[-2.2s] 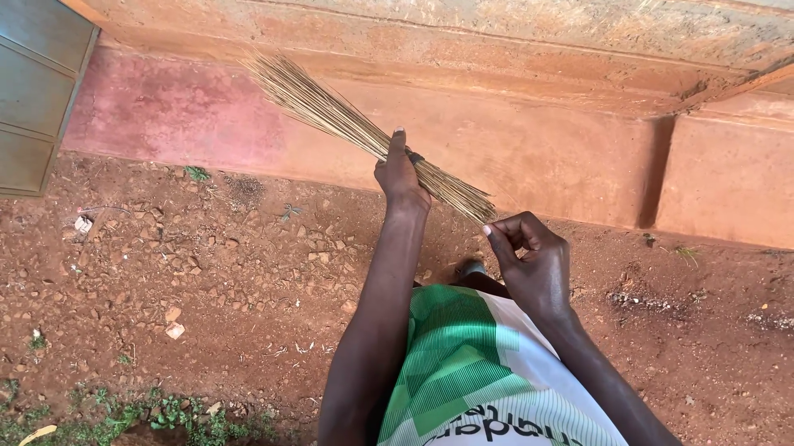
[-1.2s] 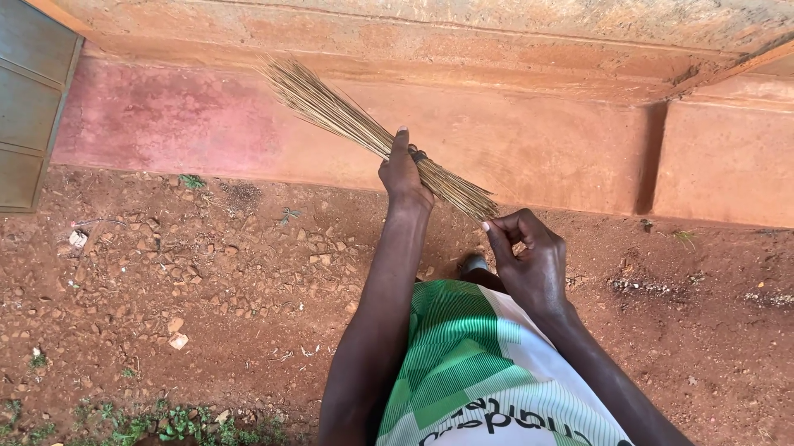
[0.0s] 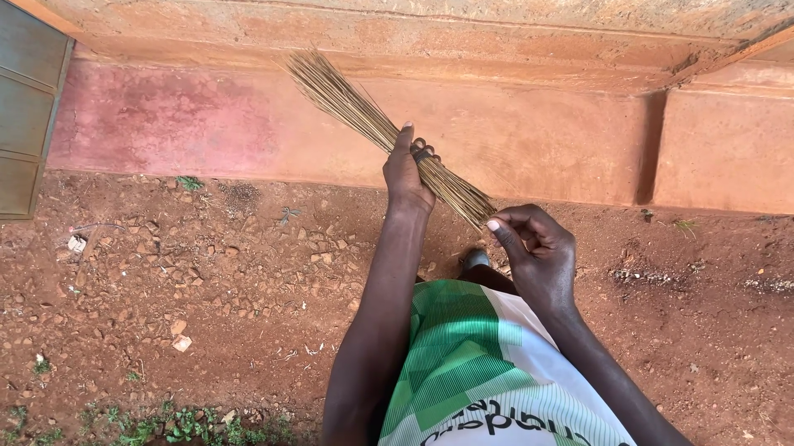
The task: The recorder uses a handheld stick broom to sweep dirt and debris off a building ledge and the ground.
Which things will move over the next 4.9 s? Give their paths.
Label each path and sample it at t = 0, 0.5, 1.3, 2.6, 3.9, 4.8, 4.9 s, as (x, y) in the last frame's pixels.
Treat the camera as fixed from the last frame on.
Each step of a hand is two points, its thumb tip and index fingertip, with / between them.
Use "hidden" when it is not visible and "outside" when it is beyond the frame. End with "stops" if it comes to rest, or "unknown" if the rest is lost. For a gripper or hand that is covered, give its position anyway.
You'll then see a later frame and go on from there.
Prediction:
stick broom: (392, 141) (395, 141) (390, 128) (397, 123) (409, 133) (429, 153) (432, 157)
left hand: (411, 128)/(413, 131) (413, 129)/(415, 133) (419, 126)/(412, 134) (424, 121)/(424, 126) (430, 132)/(431, 133) (446, 147)/(443, 152) (450, 150)/(449, 153)
right hand: (494, 227)/(495, 222) (496, 230)/(497, 223) (494, 232)/(497, 234) (493, 229)/(493, 228) (488, 235)/(486, 234) (530, 222)/(514, 231) (534, 222)/(517, 229)

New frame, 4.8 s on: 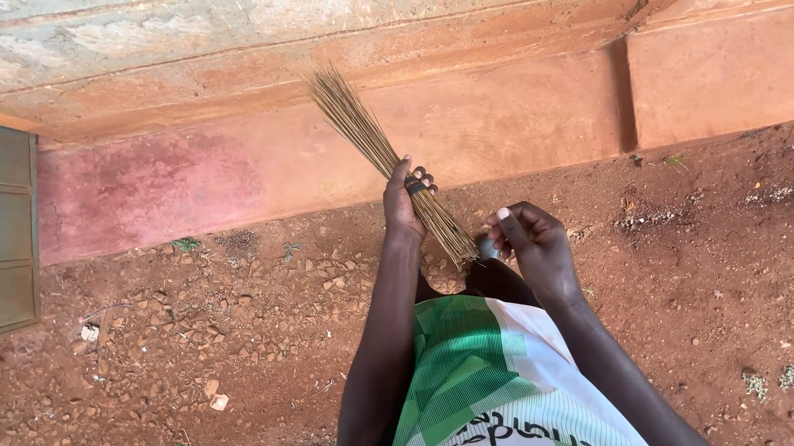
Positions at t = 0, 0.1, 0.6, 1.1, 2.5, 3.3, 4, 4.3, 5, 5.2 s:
stick broom: (393, 167) (398, 170) (443, 191) (485, 174) (536, 167) (503, 134) (500, 163) (479, 168) (449, 209) (486, 222)
left hand: (408, 158)/(408, 162) (413, 160)/(414, 162) (457, 181)/(460, 188) (493, 168)/(505, 183) (496, 143)/(483, 155) (486, 158)/(469, 168) (498, 181)/(489, 187) (489, 178)/(472, 161) (451, 207)/(444, 206) (470, 217)/(464, 219)
right hand: (502, 215)/(490, 226) (507, 213)/(493, 223) (522, 208)/(512, 211) (492, 187)/(484, 203) (529, 174)/(519, 180) (511, 154)/(507, 162) (502, 190)/(498, 186) (498, 212)/(488, 212) (501, 229)/(491, 235) (504, 230)/(498, 239)

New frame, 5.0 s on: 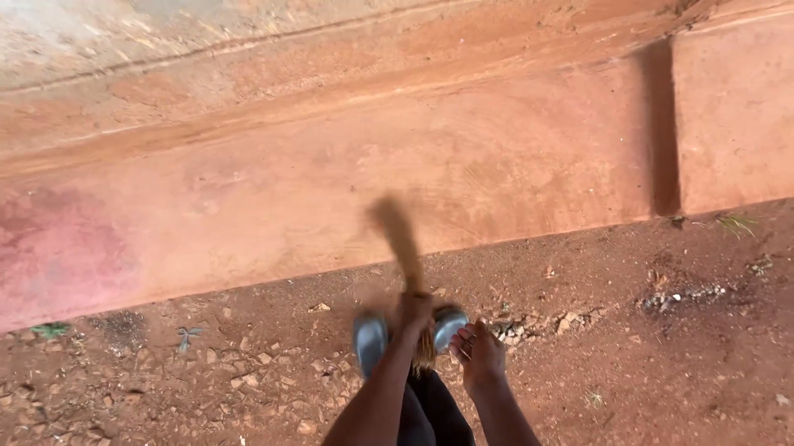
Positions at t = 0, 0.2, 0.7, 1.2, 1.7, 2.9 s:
stick broom: (412, 279) (463, 304) (460, 297) (431, 288) (455, 280) (479, 301)
left hand: (414, 279)/(408, 271) (437, 298)/(434, 293) (461, 316)/(453, 297) (428, 302)/(422, 275) (437, 273)/(423, 257) (470, 289)/(464, 293)
right hand: (481, 321)/(466, 328) (488, 318)/(479, 330) (492, 326)/(487, 331) (478, 322)/(469, 323) (495, 324)/(484, 325) (507, 327)/(495, 332)

